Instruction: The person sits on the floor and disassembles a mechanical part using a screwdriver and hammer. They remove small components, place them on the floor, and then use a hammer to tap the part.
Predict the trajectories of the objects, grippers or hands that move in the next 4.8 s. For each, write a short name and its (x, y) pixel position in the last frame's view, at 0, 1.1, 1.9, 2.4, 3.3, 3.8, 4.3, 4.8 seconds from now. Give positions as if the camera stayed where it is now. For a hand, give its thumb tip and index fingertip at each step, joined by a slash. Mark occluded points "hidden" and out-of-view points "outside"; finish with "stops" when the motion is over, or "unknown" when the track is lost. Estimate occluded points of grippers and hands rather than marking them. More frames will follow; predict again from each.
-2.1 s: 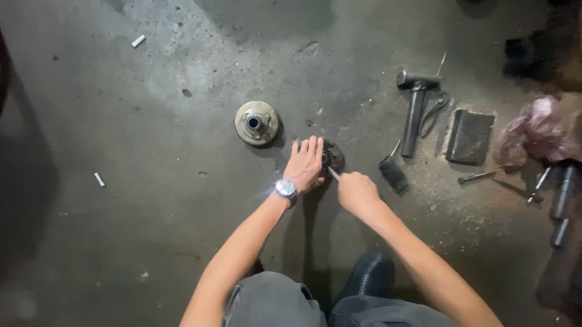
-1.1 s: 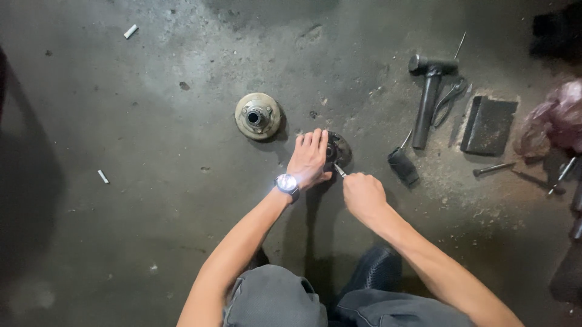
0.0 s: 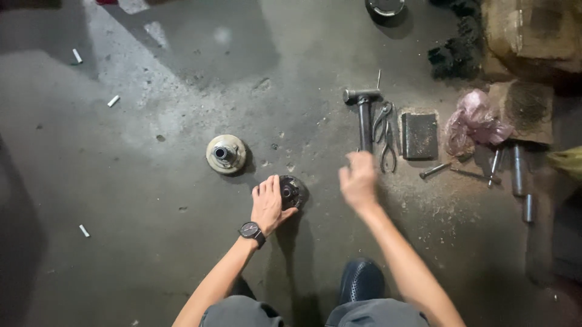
curved dark clutch shoe: hidden (299, 191) (299, 193) (300, 191) hidden hidden (299, 193) (313, 185)
right hand: (346, 169)/(352, 156) (299, 202)/(295, 186) (299, 202)/(295, 186) (297, 199)/(300, 192) (297, 200)/(300, 194) (297, 200)/(299, 194) (299, 200)/(301, 189) (392, 153)/(393, 149)

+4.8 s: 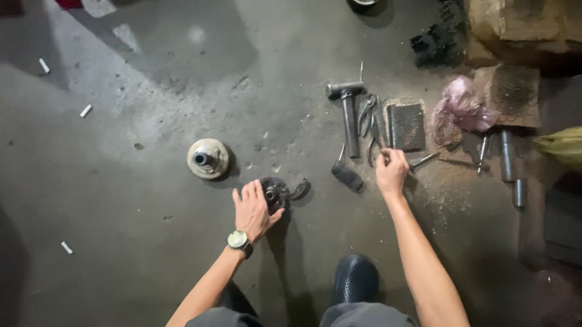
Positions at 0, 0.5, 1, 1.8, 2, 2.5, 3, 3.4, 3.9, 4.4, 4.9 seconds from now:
dark round clutch plate: (273, 194) (274, 192) (276, 190) (278, 200) (275, 198) (268, 192) (269, 190) (262, 189) (251, 188) stops
black-handled screwdriver: (346, 174) (340, 162) (323, 204) (313, 218) (319, 220) (339, 203) stops
curved dark clutch shoe: (299, 190) (299, 190) (304, 189) (303, 190) (302, 190) (302, 190) (287, 190) (295, 186) (295, 176) (284, 179) (265, 179)
left hand: (282, 212)/(255, 181) (281, 211)/(255, 180) (281, 199)/(280, 190) (283, 197)/(285, 195) (277, 193)/(279, 189) (256, 169)/(259, 158) (273, 197)/(270, 193) (274, 199)/(270, 192) (282, 185)/(281, 181) (272, 179)/(275, 178) (250, 184)/(248, 176)
right hand: (380, 154)/(381, 150) (330, 170)/(345, 156) (326, 210)/(322, 196) (310, 203)/(309, 205) (318, 204)/(316, 204) (329, 198)/(333, 186) (289, 200)/(281, 186) (286, 194)/(287, 179) (297, 167)/(294, 163) (290, 175)/(288, 170) (279, 148)/(274, 138)

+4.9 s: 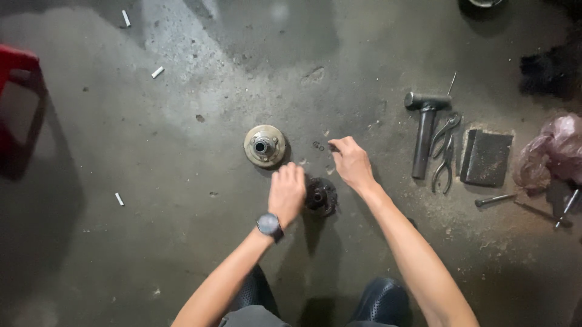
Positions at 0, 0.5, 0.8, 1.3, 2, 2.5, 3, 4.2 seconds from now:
dark round clutch plate: (319, 196) (339, 214) (328, 206) (323, 201) (322, 198) (316, 201) (316, 201) (332, 198)
curved dark clutch shoe: (314, 181) (294, 176) stops
curved dark clutch shoe: hidden hidden (333, 188) (340, 197) (339, 196) (335, 189) (335, 198) (290, 182)
left hand: (298, 183)/(298, 175) (327, 217)/(328, 209) (316, 208)/(323, 194) (323, 209)/(317, 203) (325, 209)/(319, 202) (335, 201)/(328, 190) (325, 201)/(328, 197) (334, 209)/(329, 201)
right hand: (335, 153)/(333, 142) (365, 172)/(368, 160) (352, 185)/(358, 172) (344, 178)/(362, 167) (336, 208)/(337, 195) (342, 192)/(343, 183) (344, 193)/(342, 187) (361, 179)/(365, 176)

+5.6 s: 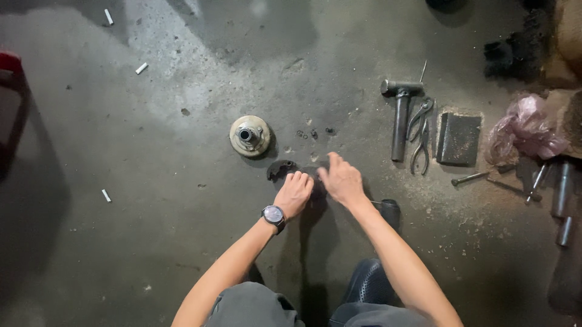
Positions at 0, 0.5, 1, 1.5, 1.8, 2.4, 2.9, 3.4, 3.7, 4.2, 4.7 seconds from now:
dark round clutch plate: (311, 182) (313, 178) (311, 179) (312, 179) (312, 181) (319, 192) stops
black-handled screwdriver: (389, 212) (389, 212) (389, 212) (389, 212) (389, 212) (386, 207) (344, 211) stops
curved dark clutch shoe: hidden (327, 182) (327, 181) (325, 181) (326, 179) (333, 173) (333, 172) (333, 172) (334, 173) (336, 176) (330, 170)
left hand: (305, 191)/(309, 181) (307, 188)/(309, 180) (308, 189)/(309, 181) (308, 190)/(309, 182) (308, 191)/(308, 183) (318, 191)/(312, 182) (320, 186)/(320, 181) stops
right hand: (322, 169)/(335, 154) (323, 190)/(329, 173) (326, 191)/(326, 177) (328, 192)/(326, 178) (327, 192)/(329, 171) (377, 201)/(383, 198) (339, 192)/(339, 188) (335, 191)/(335, 185) stops

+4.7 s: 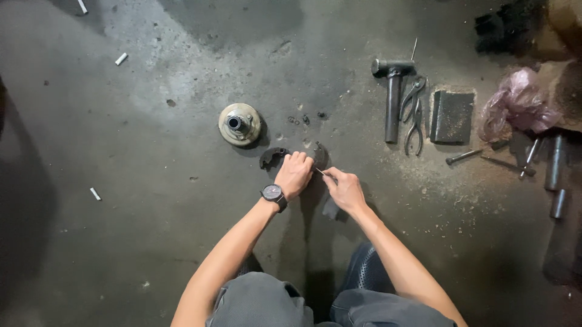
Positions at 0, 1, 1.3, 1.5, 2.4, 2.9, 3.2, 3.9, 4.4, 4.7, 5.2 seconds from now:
dark round clutch plate: (313, 177) (314, 180) (315, 181) (315, 181) (314, 180) (314, 180) (314, 180) (297, 167) (307, 179) (312, 182) (311, 185)
black-handled screwdriver: (333, 197) (329, 199) (330, 200) (330, 200) (330, 198) (330, 199) (333, 199) (358, 182) (358, 188) (355, 180) (339, 178)
curved dark clutch shoe: (320, 154) (320, 154) (320, 153) (320, 153) (319, 153) (320, 154) (321, 155) (312, 151) (314, 156) (307, 156) (304, 156)
left hand: (310, 171)/(308, 166) (312, 169)/(312, 166) (311, 171)/(312, 168) (312, 170)/(312, 167) (312, 171)/(310, 163) (310, 172)/(312, 163) (312, 171)/(312, 163) (298, 178)/(293, 173) (310, 185)/(300, 179) (308, 180)/(303, 172) (307, 174)/(305, 165)
right hand: (325, 177)/(324, 171) (324, 179)/(323, 176) (324, 178)/(323, 173) (325, 178)/(324, 173) (325, 177)/(324, 174) (325, 176)/(325, 174) (326, 177)/(325, 176) (314, 175)/(307, 159) (353, 194)/(371, 182) (347, 184)/(354, 169) (333, 178)/(336, 170)

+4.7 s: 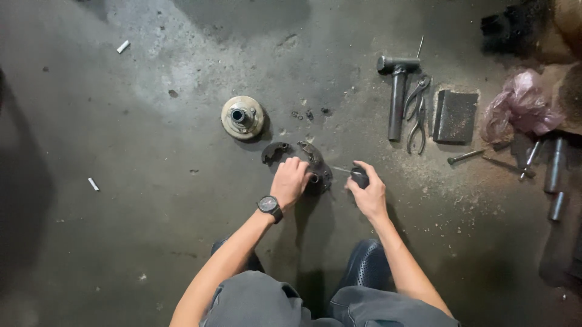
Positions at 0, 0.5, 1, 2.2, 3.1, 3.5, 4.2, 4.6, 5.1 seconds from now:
dark round clutch plate: (315, 178) (314, 181) (313, 183) (313, 184) (312, 171) (311, 167) stops
black-handled screwdriver: (358, 176) (342, 174) (341, 175) (334, 176) (354, 182) (348, 179) (368, 183) (380, 185) (380, 185)
curved dark clutch shoe: (310, 152) (307, 152) (306, 154) (303, 156) (329, 158) (336, 160) (335, 162) (325, 162) (325, 165)
right hand: (350, 180)/(357, 165) (336, 175)/(339, 166) (334, 173)/(332, 168) (331, 175)/(331, 169) (349, 179)/(349, 173) (343, 176)/(341, 171) (354, 178)/(361, 165) (327, 173)/(322, 162) (327, 174)/(323, 164)

